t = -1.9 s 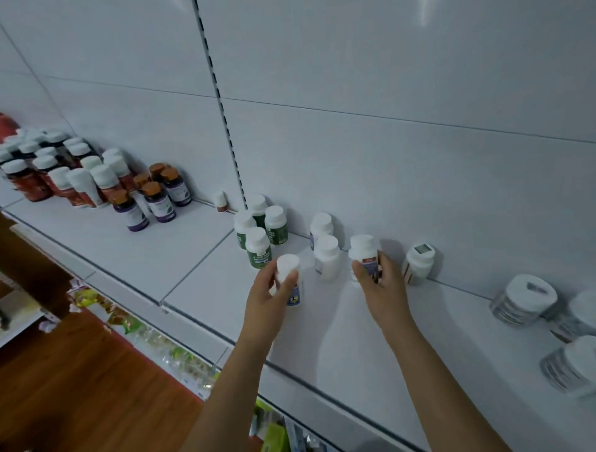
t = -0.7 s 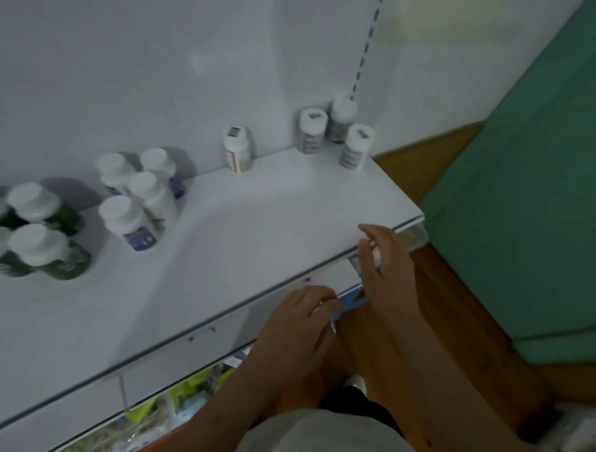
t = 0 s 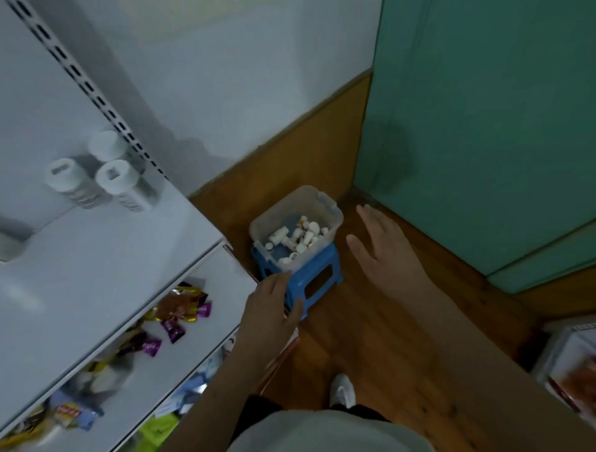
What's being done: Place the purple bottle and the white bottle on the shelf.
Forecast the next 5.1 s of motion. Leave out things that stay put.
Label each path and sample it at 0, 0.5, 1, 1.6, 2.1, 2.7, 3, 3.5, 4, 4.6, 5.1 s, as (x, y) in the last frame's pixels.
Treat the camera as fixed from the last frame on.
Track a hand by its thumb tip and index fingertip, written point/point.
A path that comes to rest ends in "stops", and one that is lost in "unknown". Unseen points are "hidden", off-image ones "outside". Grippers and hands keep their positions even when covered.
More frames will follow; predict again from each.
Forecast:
white bottle with orange label: hidden hidden hidden (291, 250) (294, 258) (282, 231) (272, 177) (194, 93) (37, 362) outside outside
white bottle with purple label: (314, 228) (314, 228) (314, 228) (312, 226) (314, 231) (301, 199) (281, 149) (234, 24) (92, 194) outside outside
left hand: (303, 297)/(290, 271) (306, 249)/(296, 241) (300, 228)/(291, 232) (298, 252)/(290, 251) (298, 259)/(288, 258) (290, 232)/(280, 230) (271, 172)/(267, 178) (147, 60)/(175, 69) outside/(3, 318) outside outside
right hand: (350, 236)/(359, 205) (348, 193)/(346, 171) (322, 187)/(319, 179) (316, 226)/(307, 220) (317, 233)/(308, 228) (300, 200)/(297, 195) (280, 140)/(280, 141) outside/(207, 13) (44, 156)/(31, 176) outside outside

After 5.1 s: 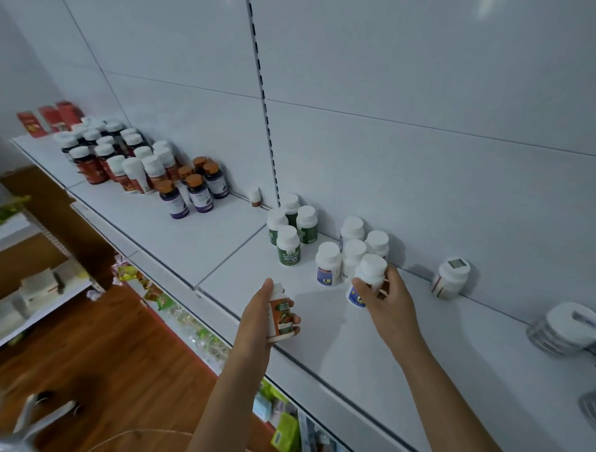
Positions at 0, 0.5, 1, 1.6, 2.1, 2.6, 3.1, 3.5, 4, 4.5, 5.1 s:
white bottle with orange label: (280, 314) (285, 294) (358, 335) (479, 298) (473, 296) stops
white bottle with purple label: (366, 281) (350, 286) stops
left hand: (273, 278)/(287, 290) (282, 263)/(293, 274) (365, 297)/(382, 317) (392, 351)/(408, 334) (392, 353)/(408, 334) (410, 412)/(425, 390) outside outside outside outside outside
right hand: (354, 280)/(365, 267) (330, 302)/(352, 279) (342, 337)/(360, 319) (472, 292)/(491, 289) (447, 327)/(484, 319) outside/(512, 451) unknown

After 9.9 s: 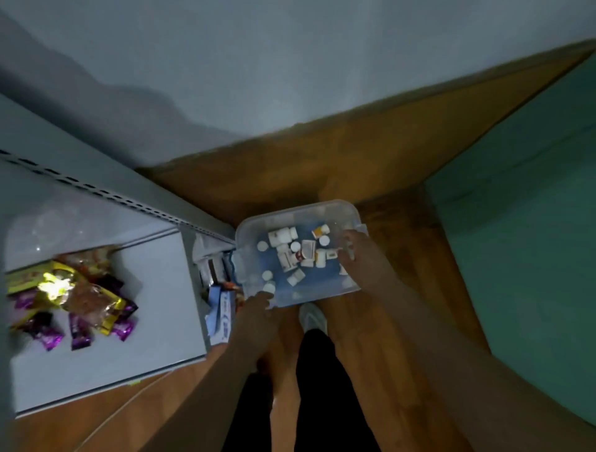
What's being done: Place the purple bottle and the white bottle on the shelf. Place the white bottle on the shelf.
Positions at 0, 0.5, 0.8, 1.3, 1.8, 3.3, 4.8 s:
white bottle with orange label: (286, 257) (286, 257) (284, 254) (282, 257) (247, 304) outside outside
white bottle with orange label: (308, 253) (308, 253) (307, 257) (319, 245) (336, 299) outside outside
left hand: (279, 312)/(272, 301) (290, 263)/(283, 261) (294, 254)/(277, 255) (292, 262)/(277, 259) (274, 299)/(253, 292) outside outside
right hand: (335, 247)/(344, 238) (319, 257)/(305, 241) (325, 263)/(311, 250) (325, 256)/(324, 233) (311, 270)/(328, 242) outside outside

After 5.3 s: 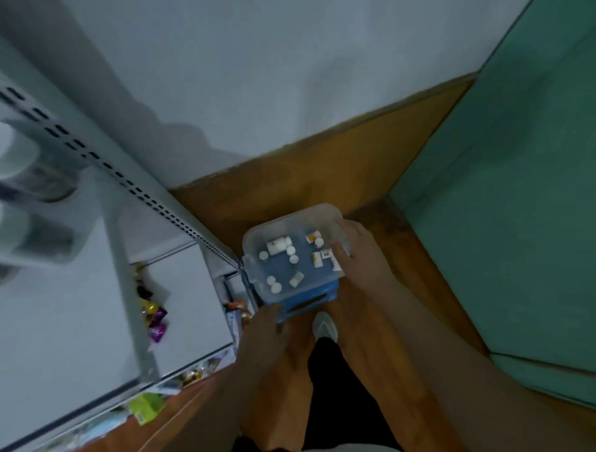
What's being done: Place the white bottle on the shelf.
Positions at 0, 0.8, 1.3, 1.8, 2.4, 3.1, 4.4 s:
white bottle with purple label: (278, 245) (281, 244) (286, 258) (282, 254) (253, 283) (246, 278) outside
small white bottle with red label: hidden hidden hidden hidden (265, 265) (262, 264) outside
left hand: (288, 322)/(286, 313) (281, 253)/(276, 242) (288, 264)/(282, 251) (293, 258)/(283, 250) (268, 283)/(250, 279) (257, 275)/(246, 272) outside
right hand: (331, 239)/(336, 224) (326, 260)/(330, 251) (321, 262)/(323, 246) (315, 242)/(317, 238) (306, 267)/(307, 253) (261, 272)/(267, 262) outside

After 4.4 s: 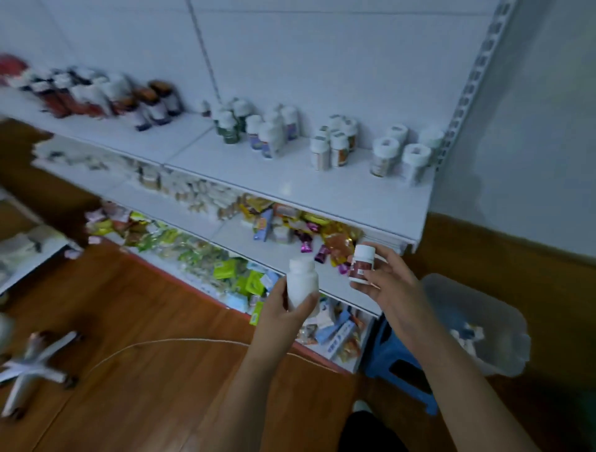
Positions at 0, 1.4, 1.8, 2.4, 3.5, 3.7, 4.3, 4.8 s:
white bottle with purple label: (302, 284) (157, 128) (225, 124) (243, 139) stops
small white bottle with red label: (362, 264) (204, 125) (249, 139) (221, 124) (203, 111) (209, 111) (193, 104) (193, 104)
left hand: (317, 290)/(307, 276) (154, 116)/(171, 127) (229, 129)/(228, 129) (216, 161)/(214, 147) (175, 131)/(181, 123) (175, 132)/(181, 123) (148, 131)/(159, 120) (141, 141)/(159, 126)
right hand: (362, 272)/(359, 248) (208, 134)/(206, 119) (258, 151)/(257, 135) (225, 134)/(228, 117) (200, 118)/(205, 111) (205, 121)/(212, 113) (158, 95)/(177, 90) (124, 102)/(155, 93)

